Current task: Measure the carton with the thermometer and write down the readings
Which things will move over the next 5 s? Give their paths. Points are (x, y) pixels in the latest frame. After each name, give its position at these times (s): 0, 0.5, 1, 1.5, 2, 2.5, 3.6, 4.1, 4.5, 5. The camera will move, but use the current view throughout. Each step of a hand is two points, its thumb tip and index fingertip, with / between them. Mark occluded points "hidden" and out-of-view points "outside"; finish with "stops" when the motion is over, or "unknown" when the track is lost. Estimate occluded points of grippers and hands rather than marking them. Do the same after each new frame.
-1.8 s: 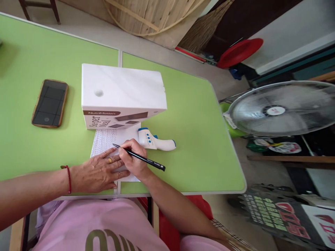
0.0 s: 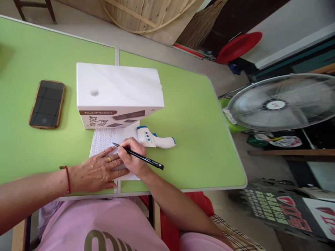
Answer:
white NutriMotion carton: (118, 96) (118, 96) (118, 96) (118, 96) (118, 96) (118, 96) (118, 96) (114, 107) (121, 121) (120, 121)
black pen: (139, 155) (139, 155) (142, 155) (142, 156) (142, 155) (141, 155) (129, 153) (130, 163) stops
white and blue infrared thermometer: (154, 139) (154, 139) (154, 139) (154, 139) (154, 139) (154, 139) (154, 139) (154, 139) (154, 139) (162, 138)
left hand: (115, 186)/(130, 171) (115, 186)/(130, 171) (115, 186)/(128, 171) (115, 187)/(129, 171) (116, 187)/(128, 171) (116, 186)/(128, 171) (95, 129)/(67, 105) (103, 130)/(93, 113) (107, 134)/(98, 118) (106, 135)/(99, 117)
right hand: (120, 147)/(122, 150) (121, 146)/(122, 150) (122, 146)/(124, 150) (123, 146)/(124, 150) (123, 146)/(124, 150) (122, 146)/(123, 150) (129, 147)/(121, 139) (127, 148)/(123, 146) (154, 149)/(145, 146) (160, 151)/(162, 138)

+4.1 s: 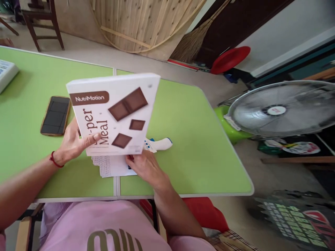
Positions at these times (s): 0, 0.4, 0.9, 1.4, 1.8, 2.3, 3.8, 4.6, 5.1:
white NutriMotion carton: (113, 116) (119, 128) (119, 127) (120, 127) (120, 127) (119, 127) (120, 126) (121, 127) (113, 116)
white and blue infrared thermometer: (155, 145) (155, 145) (159, 144) (129, 171) (128, 170) (128, 168) (128, 165) (150, 148) (145, 141)
left hand: (103, 135)/(96, 121) (107, 138)/(100, 125) (107, 140)/(101, 125) (108, 140)/(100, 127) (108, 139)/(100, 127) (107, 139)/(99, 129) (108, 140)/(102, 129) (109, 142)/(103, 125) (103, 134)/(99, 122)
right hand: (127, 153)/(124, 152) (152, 154)/(144, 151) (159, 156)/(160, 144) (120, 186)/(117, 170) (117, 182)/(115, 168) (117, 180)/(114, 173) (117, 181)/(116, 172) (152, 153)/(144, 141) (139, 152)/(131, 145)

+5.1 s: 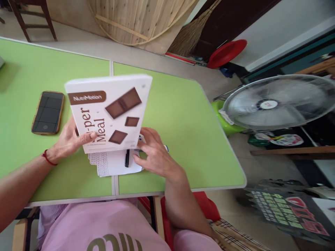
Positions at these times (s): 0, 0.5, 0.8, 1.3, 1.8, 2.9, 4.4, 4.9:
white NutriMotion carton: (110, 114) (107, 101) (108, 99) stops
black pen: (127, 158) (123, 152) (163, 161) (136, 146) (137, 154) (136, 152) stops
left hand: (99, 133)/(95, 120) (96, 127)/(87, 107) (103, 147)/(107, 146) (113, 175)/(124, 166) (114, 178)/(125, 165) (114, 178)/(124, 165) (112, 176)/(122, 165) (111, 176)/(122, 165)
right hand: (137, 150)/(128, 143) (131, 144)/(123, 148) (148, 155)/(151, 157) (117, 144)/(116, 143) (117, 145)/(119, 147) (116, 144)/(119, 147) (119, 143)/(121, 147) (118, 143)/(120, 147)

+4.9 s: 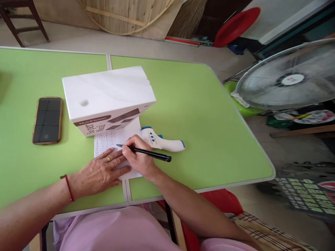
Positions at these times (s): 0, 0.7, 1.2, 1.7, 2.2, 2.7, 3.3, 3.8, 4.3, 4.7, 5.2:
white NutriMotion carton: (108, 100) (108, 100) (108, 100) (108, 100) (106, 103) (108, 122) (115, 125) (116, 126) stops
black pen: (144, 152) (144, 151) (144, 152) (148, 160) (132, 151) (140, 161) stops
white and blue infrared thermometer: (161, 142) (161, 142) (161, 142) (161, 142) (161, 142) (161, 142) (155, 140) (145, 180) (139, 173) stops
left hand: (120, 181)/(130, 168) (121, 180)/(130, 168) (122, 181)/(131, 168) (123, 182)/(128, 169) (99, 133)/(78, 106) (98, 140)/(92, 131) (103, 138)/(94, 123) (104, 140)/(96, 124) (106, 141)/(97, 125) (106, 141)/(97, 125) (106, 141)/(98, 129)
right hand: (125, 145)/(127, 149) (124, 145)/(127, 149) (124, 145)/(127, 149) (129, 144)/(125, 145) (135, 143)/(125, 135) (137, 143)/(127, 135) (162, 149)/(158, 135) (139, 195)/(125, 170) (131, 185)/(122, 174) (131, 185)/(123, 179) (132, 185)/(126, 183)

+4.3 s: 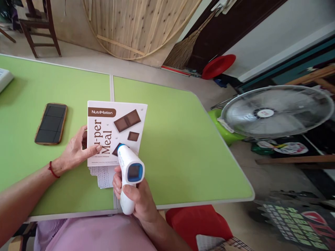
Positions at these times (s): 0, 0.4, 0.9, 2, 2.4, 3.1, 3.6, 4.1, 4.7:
white NutriMotion carton: (116, 133) (116, 133) (116, 133) (114, 133) (112, 134) (108, 115) (115, 115) stops
black pen: (133, 170) (133, 170) (133, 170) (133, 170) (133, 170) (131, 158) (139, 163) (163, 191) (138, 161)
white and blue infrared thermometer: (130, 176) (130, 177) (129, 176) (167, 139) (147, 147) stops
left hand: (104, 145)/(97, 131) (103, 145)/(97, 131) (104, 145)/(98, 135) (103, 147)/(95, 133) (104, 147)/(95, 133) (96, 138)/(87, 117) (96, 153)/(91, 148) (113, 184)/(121, 171) (114, 186)/(121, 173)
right hand: (122, 187)/(115, 178) (122, 186)/(115, 183) (123, 186)/(118, 187) (154, 154)/(155, 144) (146, 152)/(140, 140) (131, 156)/(129, 156) (140, 160)/(126, 157) (160, 195)/(127, 178) (117, 155)/(119, 156)

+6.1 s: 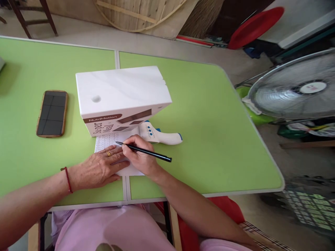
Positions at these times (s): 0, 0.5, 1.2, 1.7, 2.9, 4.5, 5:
black pen: (144, 151) (145, 152) (145, 151) (147, 150) (146, 150) (132, 159) (132, 159)
white and blue infrared thermometer: (159, 135) (159, 135) (159, 135) (159, 135) (159, 135) (159, 135) (150, 131)
left hand: (121, 177)/(131, 164) (121, 177)/(130, 164) (122, 178)/(129, 164) (122, 176)/(129, 163) (122, 177)/(130, 164) (102, 134)/(72, 104) (103, 130)/(94, 111)
right hand: (123, 145)/(125, 147) (124, 144)/(126, 147) (125, 144)/(127, 148) (127, 143)/(129, 147) (126, 144)/(128, 147) (148, 142)/(138, 138) (155, 139)/(150, 132)

